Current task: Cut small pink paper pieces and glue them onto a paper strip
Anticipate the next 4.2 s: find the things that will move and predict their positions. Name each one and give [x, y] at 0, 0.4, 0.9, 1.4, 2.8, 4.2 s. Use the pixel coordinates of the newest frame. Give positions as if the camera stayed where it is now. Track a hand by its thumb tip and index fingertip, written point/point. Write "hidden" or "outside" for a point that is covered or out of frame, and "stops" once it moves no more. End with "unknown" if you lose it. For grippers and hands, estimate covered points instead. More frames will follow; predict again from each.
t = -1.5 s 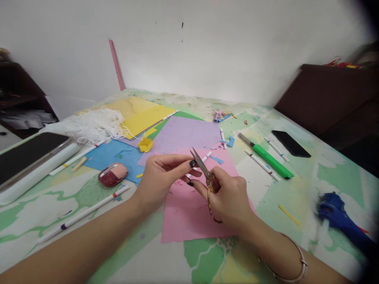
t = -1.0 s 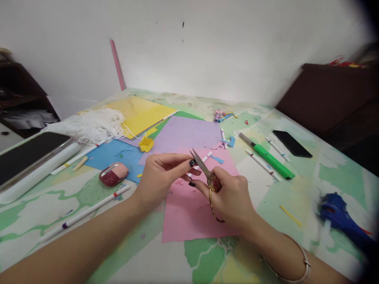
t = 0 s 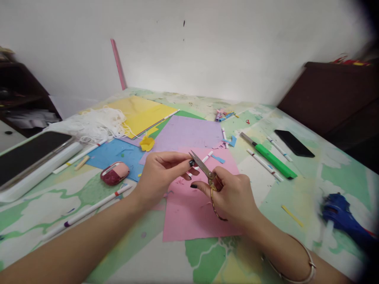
gold-handled scissors: [211, 177] [211, 178] [211, 177] [218, 165] [214, 156] [214, 156]
tiny pink paper piece: [195, 160] [194, 161] [193, 161] [194, 160] [201, 170] [201, 172]
left hand: [193, 162]/[197, 160] [192, 162]/[196, 161] [192, 160]/[195, 161] [193, 160]/[193, 161] [201, 169]/[205, 160] [204, 171]/[202, 172]
right hand: [194, 181]/[214, 188] [194, 182]/[214, 187] [195, 182]/[214, 186] [224, 172]/[222, 177] [208, 170]/[210, 171] [207, 172]/[208, 161]

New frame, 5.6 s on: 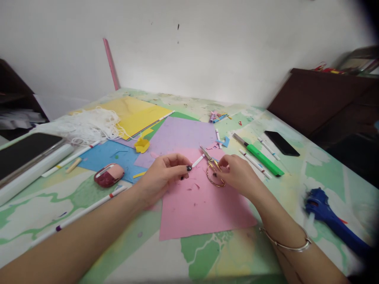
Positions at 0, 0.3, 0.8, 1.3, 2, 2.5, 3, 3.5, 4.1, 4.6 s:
gold-handled scissors: [212, 166] [212, 165] [212, 164] [201, 173] stops
tiny pink paper piece: [192, 167] [192, 166] [191, 163] [187, 163] [186, 162] [186, 163] stops
left hand: [191, 171]/[191, 167] [190, 170]/[190, 166] [189, 166]/[189, 166] [188, 165]/[192, 163] [188, 166]/[192, 163] [188, 167]/[191, 165] [188, 166]/[188, 164] [186, 166]/[186, 164] [185, 165]/[180, 158] [185, 165]/[180, 156]
right hand: [216, 169]/[219, 168] [215, 171]/[220, 167] [202, 171]/[208, 165] [191, 183]/[204, 176] [189, 181]/[204, 177] [190, 186]/[204, 176] [191, 186]/[205, 177] stops

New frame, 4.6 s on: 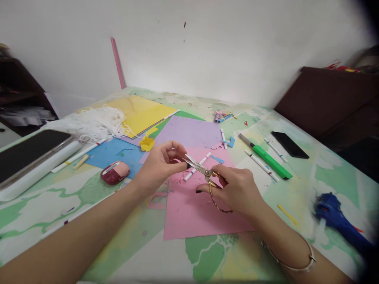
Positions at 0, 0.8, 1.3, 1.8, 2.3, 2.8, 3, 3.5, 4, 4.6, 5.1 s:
gold-handled scissors: [208, 174] [208, 175] [208, 174] [208, 172] [249, 172] [254, 177] stops
pink paper sheet: [202, 194] [202, 194] [202, 194] [202, 194] [202, 194] [202, 194] [202, 194] [218, 198] [288, 28] [201, 191] [201, 184]
white marker with pink band: [198, 166] [198, 166] [198, 166] [198, 166] [198, 166] [198, 166] [198, 166] [209, 183] [206, 142] [214, 116] [214, 116]
left hand: [191, 164]/[185, 155] [189, 164]/[183, 151] [190, 162]/[183, 152] [191, 160]/[182, 151] [151, 172]/[146, 170] [181, 279]/[189, 235] [184, 277]/[196, 254] [172, 231]/[185, 225] unknown
right hand: [198, 187]/[212, 178] [199, 185]/[214, 181] [197, 187]/[214, 180] [199, 179]/[212, 175] [254, 179]/[248, 180] [210, 260]/[202, 221] [228, 277]/[215, 240] [253, 257]/[229, 235] unknown

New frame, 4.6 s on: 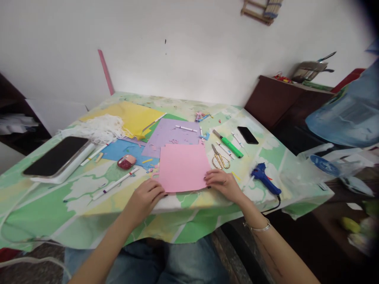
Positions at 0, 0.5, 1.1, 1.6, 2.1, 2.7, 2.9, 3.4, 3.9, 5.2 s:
green utility knife: [229, 145] [229, 145] [229, 145] [229, 145] [229, 145] [229, 145] [229, 145] [229, 145] [229, 145] [236, 192]
left hand: [164, 192]/[165, 193] [163, 181]/[161, 184] [165, 180]/[160, 184] [162, 180]/[160, 185] [175, 187]/[192, 185] [179, 194]/[187, 188] [172, 195]/[184, 188] [161, 201]/[166, 190] [182, 191]/[183, 181] [189, 186]/[190, 187]
right hand: [209, 183]/[207, 185] [209, 176]/[212, 178] [210, 177]/[217, 182] [210, 176]/[217, 183] [210, 177]/[217, 181] [189, 199]/[185, 186] [192, 203]/[193, 185] [205, 201]/[207, 183] [213, 183]/[211, 176] [245, 200]/[243, 192]

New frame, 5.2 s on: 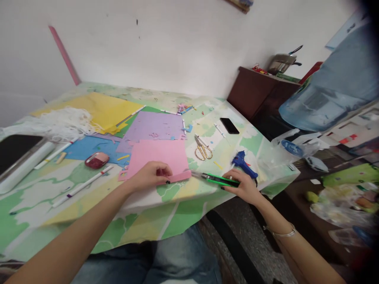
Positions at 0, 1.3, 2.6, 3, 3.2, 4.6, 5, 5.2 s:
green utility knife: [217, 180] [214, 186] [216, 176] [214, 176] [213, 176] [206, 179] stops
left hand: [170, 179]/[171, 179] [187, 178]/[197, 166] [192, 169]/[196, 157] [185, 172]/[191, 158] stops
right hand: [225, 186]/[224, 180] [227, 190]/[217, 181] [227, 178]/[221, 172] [225, 177]/[218, 171] [224, 177]/[216, 171] [218, 180]/[211, 174] stops

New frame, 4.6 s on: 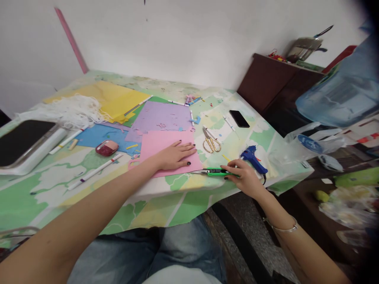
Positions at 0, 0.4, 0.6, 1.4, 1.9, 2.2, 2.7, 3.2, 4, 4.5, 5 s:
green utility knife: [214, 172] [212, 171] [213, 171] [210, 170] [209, 171] [207, 171] [204, 170] [203, 170] [199, 172] [198, 175] [194, 180]
right hand: [227, 173]/[220, 167] [222, 172]/[215, 167] [225, 172]/[217, 167] [220, 172]/[213, 167] [219, 172]/[212, 167] [219, 173]/[212, 168] [215, 172]/[208, 168] [214, 172]/[206, 167] [211, 173]/[202, 168] [211, 177]/[202, 171] [209, 177]/[200, 173]

